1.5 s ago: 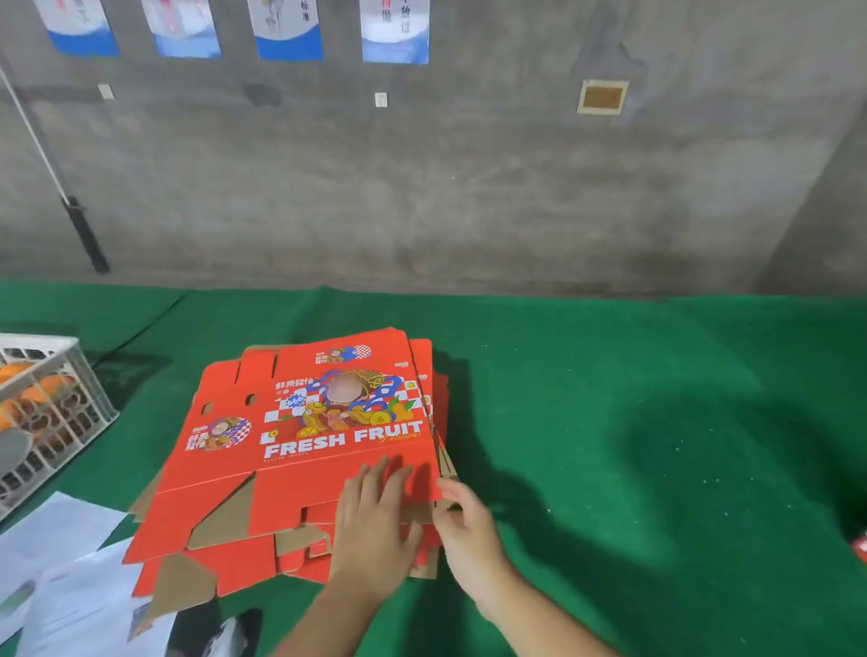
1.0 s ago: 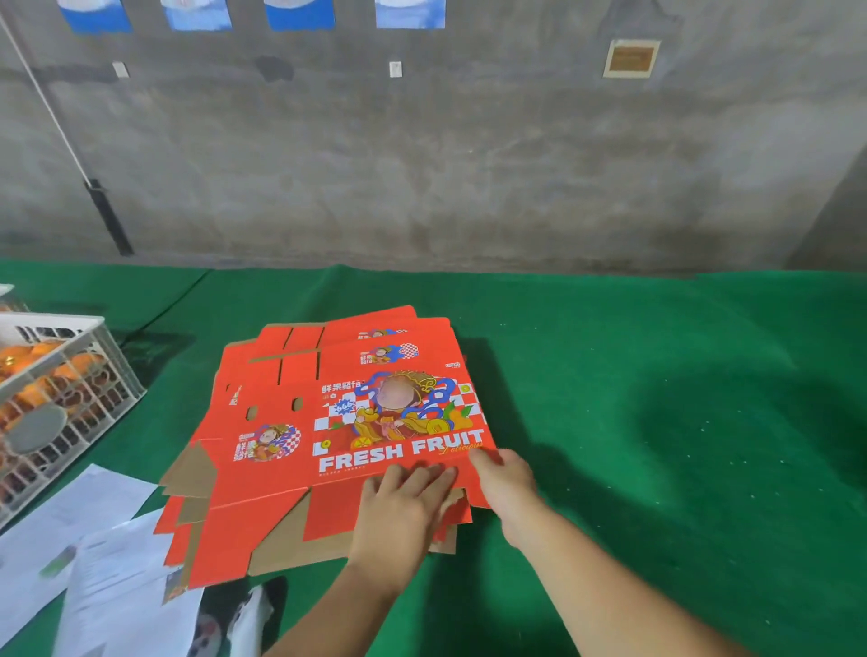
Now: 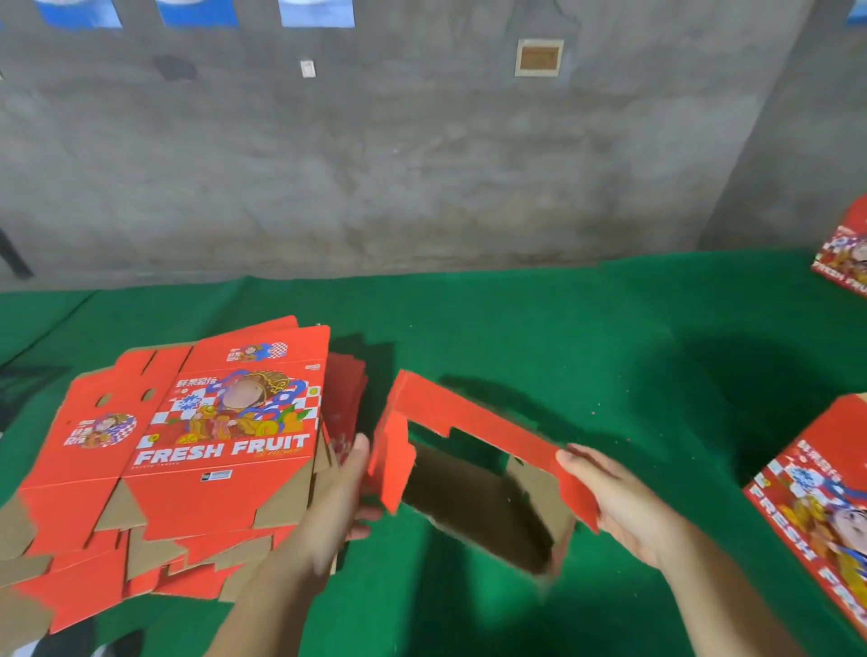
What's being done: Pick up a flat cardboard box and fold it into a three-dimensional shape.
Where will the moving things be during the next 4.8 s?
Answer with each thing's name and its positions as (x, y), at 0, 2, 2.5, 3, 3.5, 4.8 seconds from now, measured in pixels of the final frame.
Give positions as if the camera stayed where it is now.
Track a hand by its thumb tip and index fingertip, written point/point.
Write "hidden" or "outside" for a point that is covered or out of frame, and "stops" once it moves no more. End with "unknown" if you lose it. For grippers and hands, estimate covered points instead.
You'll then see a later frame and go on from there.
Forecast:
red Fresh Fruit cardboard box: (481, 474) (437, 467) (443, 457) (382, 506) (355, 501) (396, 496)
left hand: (366, 426)/(389, 454) (385, 406)/(416, 409) (335, 394)/(363, 398) (364, 424)/(372, 431) (410, 460)/(412, 408) (405, 478)/(349, 393)
right hand: (555, 455)/(556, 446) (455, 358)/(450, 353) (524, 425)/(524, 441) (498, 458)/(519, 413) (499, 453)/(520, 383) (464, 466)/(499, 422)

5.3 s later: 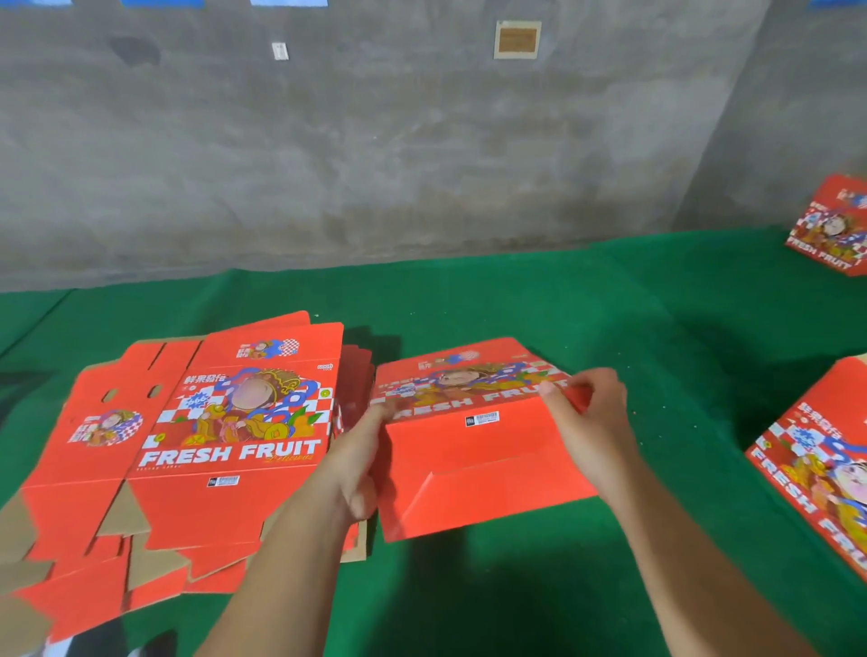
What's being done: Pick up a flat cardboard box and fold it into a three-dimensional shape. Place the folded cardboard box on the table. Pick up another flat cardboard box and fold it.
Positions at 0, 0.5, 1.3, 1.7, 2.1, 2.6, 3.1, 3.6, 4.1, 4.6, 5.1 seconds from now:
red Fresh Fruit cardboard box: (481, 440) (485, 395) (449, 301) stops
red Fresh Fruit cardboard box: (183, 440) (183, 440) (183, 440) (248, 439) (388, 423) (480, 426) (500, 473) (470, 497) (463, 482) stops
left hand: (407, 411)/(415, 426) (396, 454)/(388, 409) (362, 416)/(347, 384) (382, 449)/(376, 417) (325, 438)/(285, 412) (377, 422)/(355, 413) (382, 441)/(411, 461) (326, 421)/(356, 420) (307, 407)/(357, 417) (369, 410)/(365, 404) (368, 448)/(389, 402)
right hand: (542, 385)/(566, 390) (535, 465)/(555, 416) (417, 382)/(455, 361) (384, 412)/(395, 409) (501, 401)/(489, 391) (583, 391)/(588, 389) (623, 413)/(602, 421) (565, 420)/(574, 396) (593, 415)/(567, 420) (540, 442)/(578, 431) (472, 437)/(487, 371)

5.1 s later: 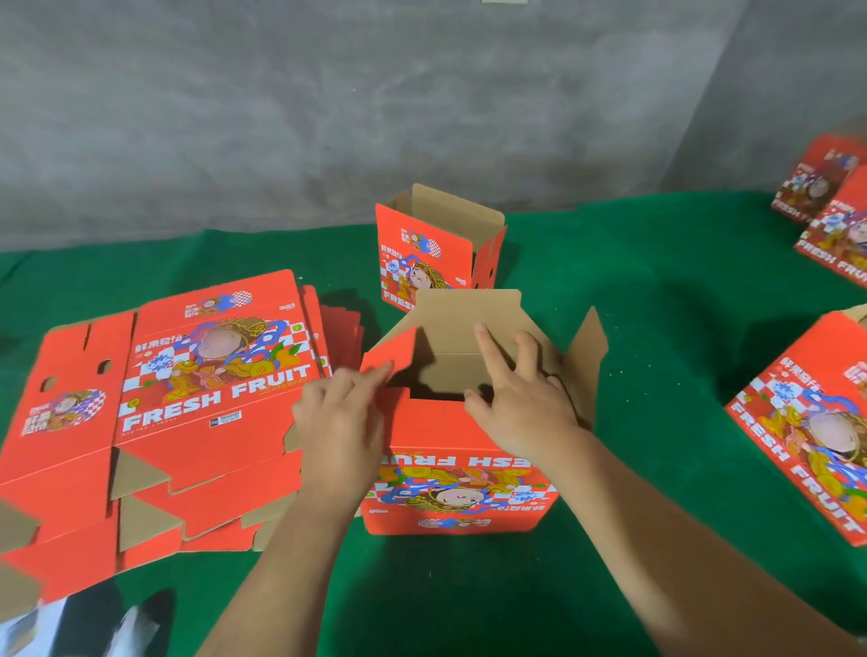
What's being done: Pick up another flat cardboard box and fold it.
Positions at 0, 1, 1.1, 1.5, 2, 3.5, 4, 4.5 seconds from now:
red Fresh Fruit cardboard box: (461, 433) (457, 425) (460, 426) (467, 437) (502, 437) (577, 423) (657, 402) (620, 371)
left hand: (363, 405)/(383, 357) (424, 359)/(401, 313) (419, 344)/(400, 308) (435, 394)/(390, 343) (391, 365)/(374, 340) (552, 409)/(498, 391) (608, 457)/(619, 437) (555, 429)/(552, 387)
right hand: (468, 392)/(483, 326) (524, 408)/(530, 408) (532, 387)/(543, 400) (492, 400)/(523, 351) (564, 348)/(579, 348) (553, 520)/(581, 452) (600, 470)/(684, 437) (595, 449)/(624, 421)

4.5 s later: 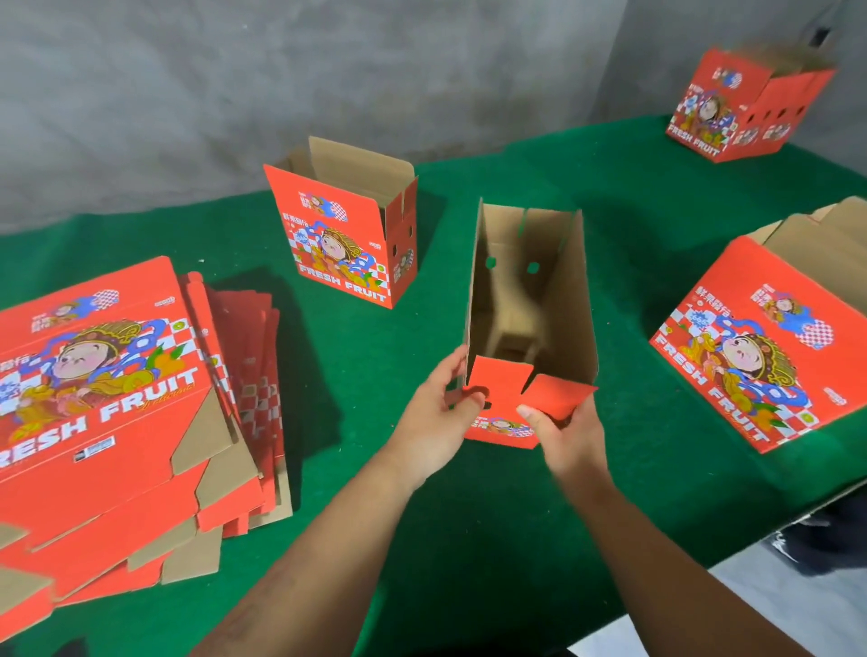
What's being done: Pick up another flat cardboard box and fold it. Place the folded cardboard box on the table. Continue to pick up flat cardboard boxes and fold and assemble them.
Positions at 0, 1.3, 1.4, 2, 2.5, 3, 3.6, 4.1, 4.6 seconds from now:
red Fresh Fruit cardboard box: (528, 332) (465, 258) stops
red Fresh Fruit cardboard box: (74, 406) (171, 416) (216, 404) (405, 362) (412, 382) (478, 419) (478, 444) (433, 433) (452, 447)
left hand: (474, 400)/(469, 354) (324, 443)/(317, 395) (371, 448)/(362, 391) (248, 407)/(264, 393) (293, 400)/(318, 390) (318, 454)/(301, 444) (337, 488)/(353, 465) (290, 430)/(287, 427) (265, 405)/(228, 383)
right hand: (520, 411)/(547, 377) (303, 370)/(306, 373) (325, 364)/(319, 354) (505, 344)/(499, 337) (491, 435)/(495, 386) (556, 388)/(553, 383) (569, 378)/(558, 367) (466, 358)/(474, 355) (464, 413)/(434, 366)

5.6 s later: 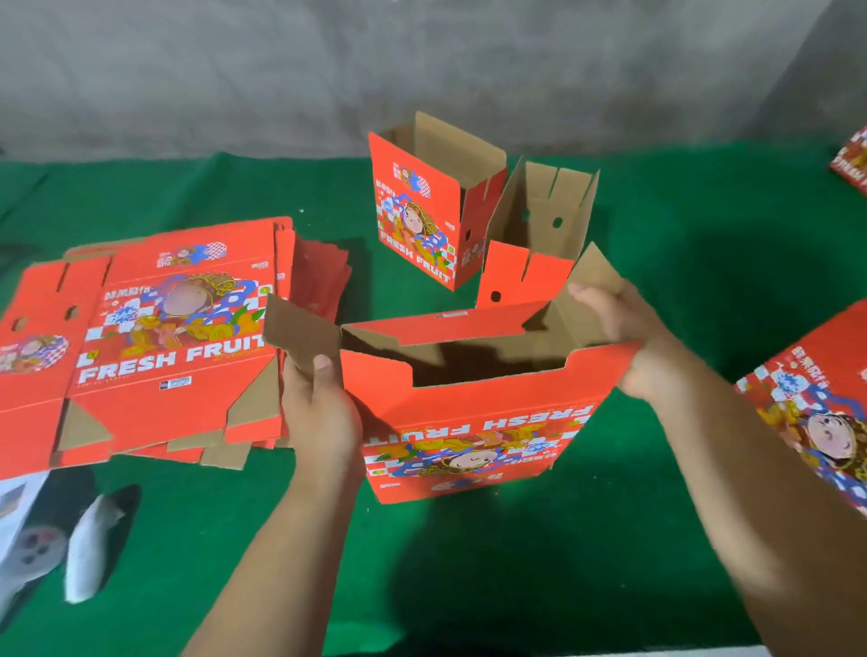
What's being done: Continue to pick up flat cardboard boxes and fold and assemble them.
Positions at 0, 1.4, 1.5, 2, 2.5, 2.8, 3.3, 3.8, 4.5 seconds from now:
left hand: (317, 358)/(323, 338) (333, 343)/(324, 304) (337, 347)/(317, 293) (345, 350)/(328, 280) (336, 346)/(320, 282) (341, 344)/(327, 281) (354, 364)/(358, 302) (388, 337)/(381, 282) (412, 351)/(392, 322)
right hand: (566, 290)/(567, 288) (548, 316)/(527, 268) (555, 299)/(535, 255) (482, 341)/(502, 347) (467, 362)/(466, 296) (479, 368)/(472, 274) (529, 314)/(545, 290) (534, 328)/(549, 318) (545, 335)/(603, 261)

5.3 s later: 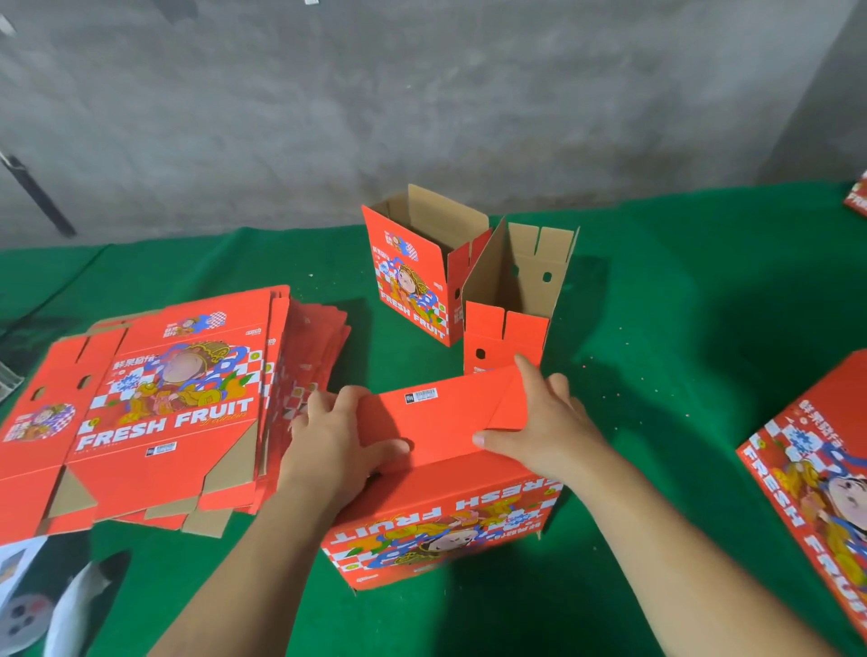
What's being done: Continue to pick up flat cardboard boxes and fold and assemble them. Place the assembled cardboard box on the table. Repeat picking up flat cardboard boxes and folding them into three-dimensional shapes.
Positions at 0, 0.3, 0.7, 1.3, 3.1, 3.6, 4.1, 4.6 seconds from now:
red Fresh Fruit cardboard box: (444, 474) (480, 483) (541, 490) (631, 449) (796, 456) outside (787, 456) hidden
red Fresh Fruit cardboard box: (129, 413) (129, 413) (129, 413) (129, 413) (129, 413) (129, 413) (129, 413) (76, 418)
left hand: (412, 443)/(366, 397) (397, 386)/(378, 363) (438, 487)/(418, 402) (507, 500)/(486, 428) (768, 526)/(733, 514) (594, 493)/(593, 478) (390, 415)/(392, 402) (233, 430)/(201, 410)
right hand: (472, 434)/(519, 348) (518, 430)/(552, 388) (624, 459)/(644, 465) (680, 538)/(717, 505) (687, 544)/(820, 593) (773, 505)/outside (424, 431)/(449, 403) (318, 449)/(330, 436)

